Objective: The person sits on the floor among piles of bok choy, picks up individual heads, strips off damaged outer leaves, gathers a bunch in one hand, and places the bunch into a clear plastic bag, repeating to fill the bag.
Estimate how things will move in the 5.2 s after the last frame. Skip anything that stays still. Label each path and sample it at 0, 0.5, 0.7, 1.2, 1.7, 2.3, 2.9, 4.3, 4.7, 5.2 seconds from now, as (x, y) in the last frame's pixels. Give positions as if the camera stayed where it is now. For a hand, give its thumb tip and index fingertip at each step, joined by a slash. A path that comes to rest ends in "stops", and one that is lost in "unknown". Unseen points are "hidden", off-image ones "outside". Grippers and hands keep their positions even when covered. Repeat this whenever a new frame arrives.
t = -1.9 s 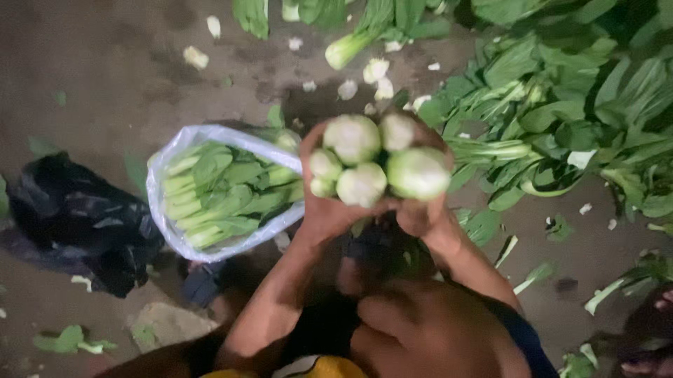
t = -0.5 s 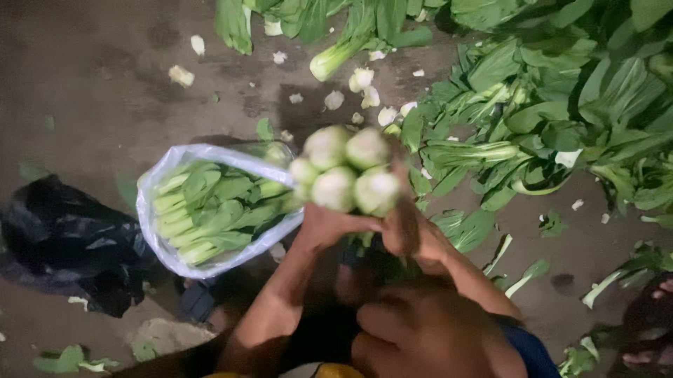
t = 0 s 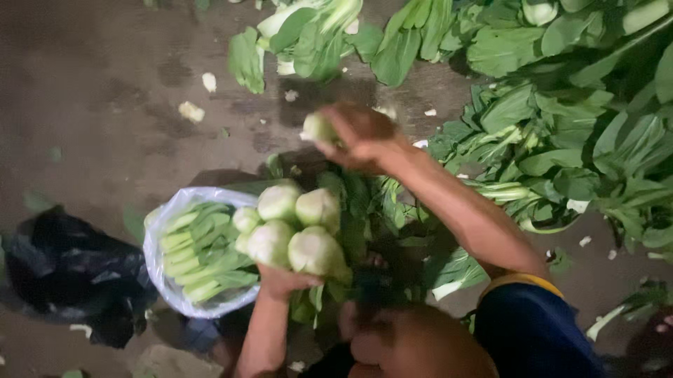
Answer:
large bunch of bok choy: (291, 231) (290, 220) (280, 204) (310, 237) (267, 244) (197, 246) (334, 226) (338, 226) (318, 225) (329, 224)
clear plastic bag: (205, 252) (205, 252) (205, 252) (205, 252) (205, 252) (290, 239) (297, 215) (315, 213) (316, 225) (319, 223)
pair of bok choy heads: (321, 128) (421, 92) (475, 73) (382, 202) (343, 209) hidden hidden hidden hidden hidden
left hand: (323, 279)/(297, 221) (327, 267)/(290, 211) (331, 236)/(297, 191) (345, 254)/(315, 197) (330, 282)/(316, 224) (247, 262)/(213, 193) (341, 225)/(329, 199) (348, 187)/(344, 166) (364, 218)/(352, 171) (358, 233)/(368, 189)

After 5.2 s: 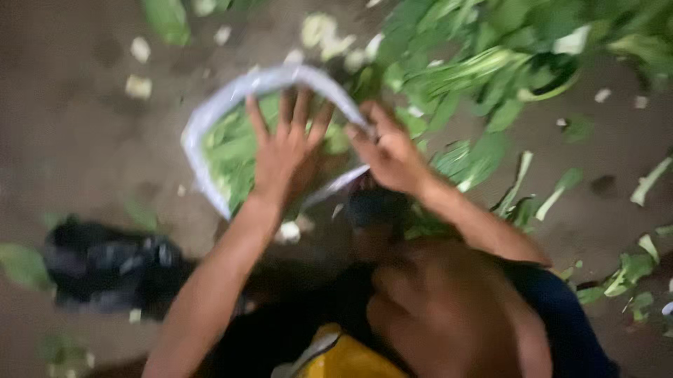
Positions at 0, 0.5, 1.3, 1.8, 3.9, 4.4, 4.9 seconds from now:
large bunch of bok choy: (289, 142) (278, 170) (248, 156) stops
clear plastic bag: (277, 142) (264, 174) (290, 132) (261, 139) (242, 168) stops
bok choy head: hidden hidden hidden hidden (103, 37) (281, 75) (325, 104)
left hand: (336, 152)/(327, 100) (289, 155)/(304, 129) (239, 155)/(209, 135) (204, 166)/(198, 157) (66, 78)/(37, 67) (317, 86)/(265, 6) (361, 119)/(354, 96)
right hand: (349, 137)/(351, 130) (336, 182)/(336, 178) (355, 101)/(347, 85) (305, 113)/(295, 89) (110, 81)/(92, 26) unknown

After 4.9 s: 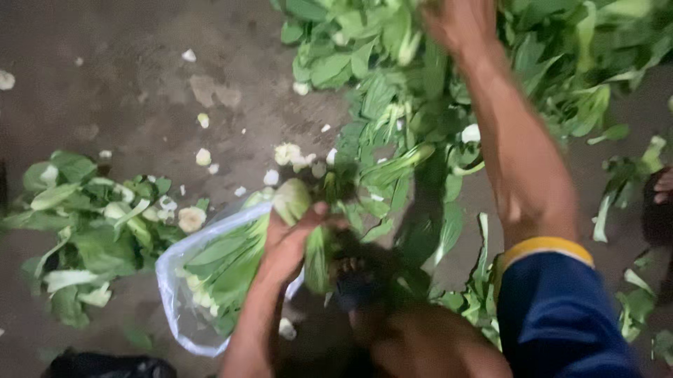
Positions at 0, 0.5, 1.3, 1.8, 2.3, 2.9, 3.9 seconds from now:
bok choy head: (293, 203) (320, 172) (335, 223) (333, 208) (305, 239) (262, 272) (287, 253)
thick bok choy head: hidden (425, 119) (355, 201) (373, 192) (325, 212) (288, 248) (280, 216)
slender bok choy head: hidden (296, 132) (296, 132) (296, 132) (296, 132) (339, 115) (324, 195)
left hand: (323, 210)/(316, 193) (363, 186)/(346, 153) (376, 243)/(317, 186) (329, 222)/(319, 196) (346, 229)/(315, 199) (318, 272)/(306, 238) (331, 234)/(263, 195)

